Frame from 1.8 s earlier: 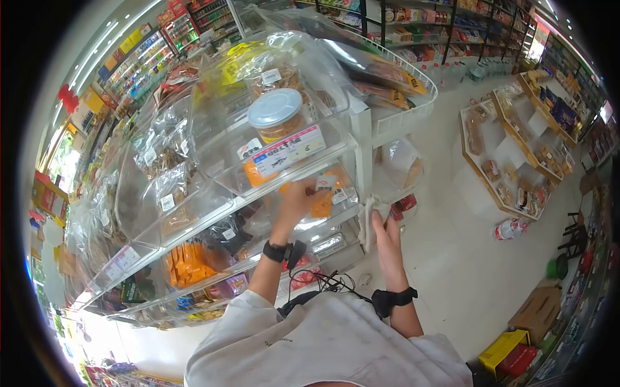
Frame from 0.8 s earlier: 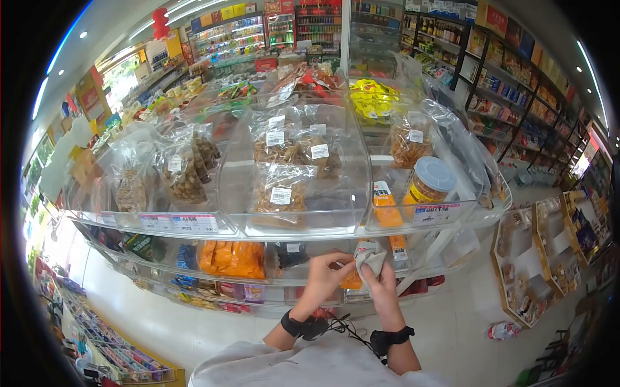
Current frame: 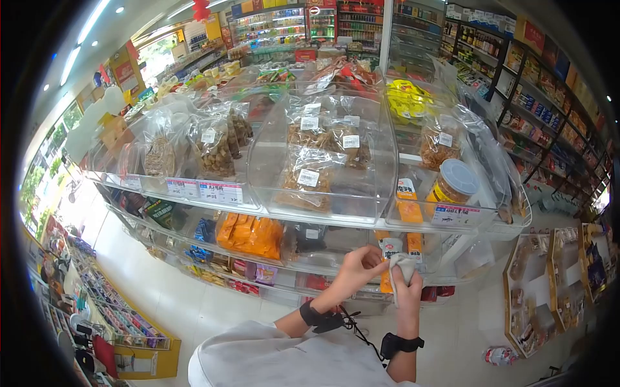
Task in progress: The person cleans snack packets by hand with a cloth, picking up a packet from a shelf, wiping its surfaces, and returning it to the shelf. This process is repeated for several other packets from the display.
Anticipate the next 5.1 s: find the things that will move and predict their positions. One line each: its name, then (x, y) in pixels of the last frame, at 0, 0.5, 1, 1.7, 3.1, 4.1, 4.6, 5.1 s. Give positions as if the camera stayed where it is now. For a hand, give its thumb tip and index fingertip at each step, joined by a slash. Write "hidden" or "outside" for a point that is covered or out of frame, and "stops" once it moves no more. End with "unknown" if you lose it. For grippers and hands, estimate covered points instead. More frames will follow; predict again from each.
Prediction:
white cleaning cloth: (403, 270) (404, 268) (401, 273) (427, 277) (421, 276) (329, 267) (336, 269) (352, 268)
orange snack packet: (388, 263) (375, 254) (392, 257) (405, 289) (399, 281) (288, 242) (225, 225) hidden
left hand: (386, 263)/(382, 257) (372, 244)/(370, 259) (392, 258)/(384, 267) (412, 283)/(404, 281) (400, 279)/(397, 276) (284, 244)/(279, 232) (235, 224)/(229, 215) (252, 226)/(250, 223)
right hand: (395, 267)/(394, 264) (394, 278)/(400, 264) (395, 269)/(392, 269) (431, 268)/(427, 263) (418, 270)/(419, 264) (320, 269)/(324, 263) (327, 265)/(331, 263) (344, 265)/(345, 262)

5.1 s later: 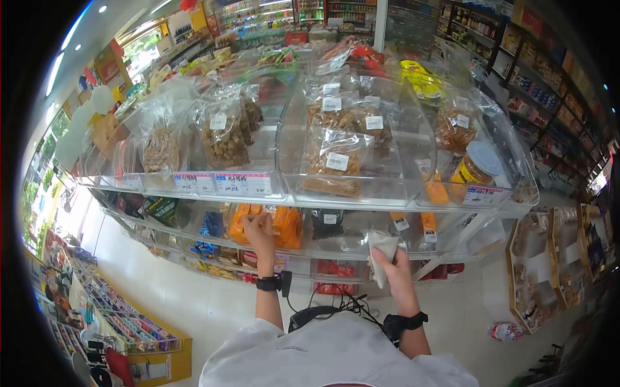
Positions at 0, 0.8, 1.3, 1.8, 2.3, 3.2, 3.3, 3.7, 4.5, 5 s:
white cleaning cloth: (383, 253) (452, 256) (491, 274) (493, 278) (483, 256) (439, 250) (433, 250) (430, 259) (436, 257) (442, 253)
orange snack packet: (429, 226) (429, 226) (429, 226) (429, 229) (450, 247) (415, 239) (418, 241) (427, 247) (435, 238) (438, 243)
left hand: (268, 216)/(265, 213) (372, 210)/(374, 217) (446, 228)/(444, 219) (434, 221)/(431, 214) (452, 244)/(454, 238) (413, 238)/(409, 242) (417, 243)/(412, 245) (420, 256)/(416, 256) (428, 241)/(426, 239) (435, 255)/(446, 228)
right hand: (376, 250)/(375, 246) (452, 253)/(453, 242) (496, 269)/(493, 261) (495, 274)/(494, 267) (481, 256)/(485, 248) (434, 251)/(436, 240) (438, 249)/(435, 239) (433, 250)/(431, 244) (444, 247)/(439, 239) (448, 253)/(446, 238)

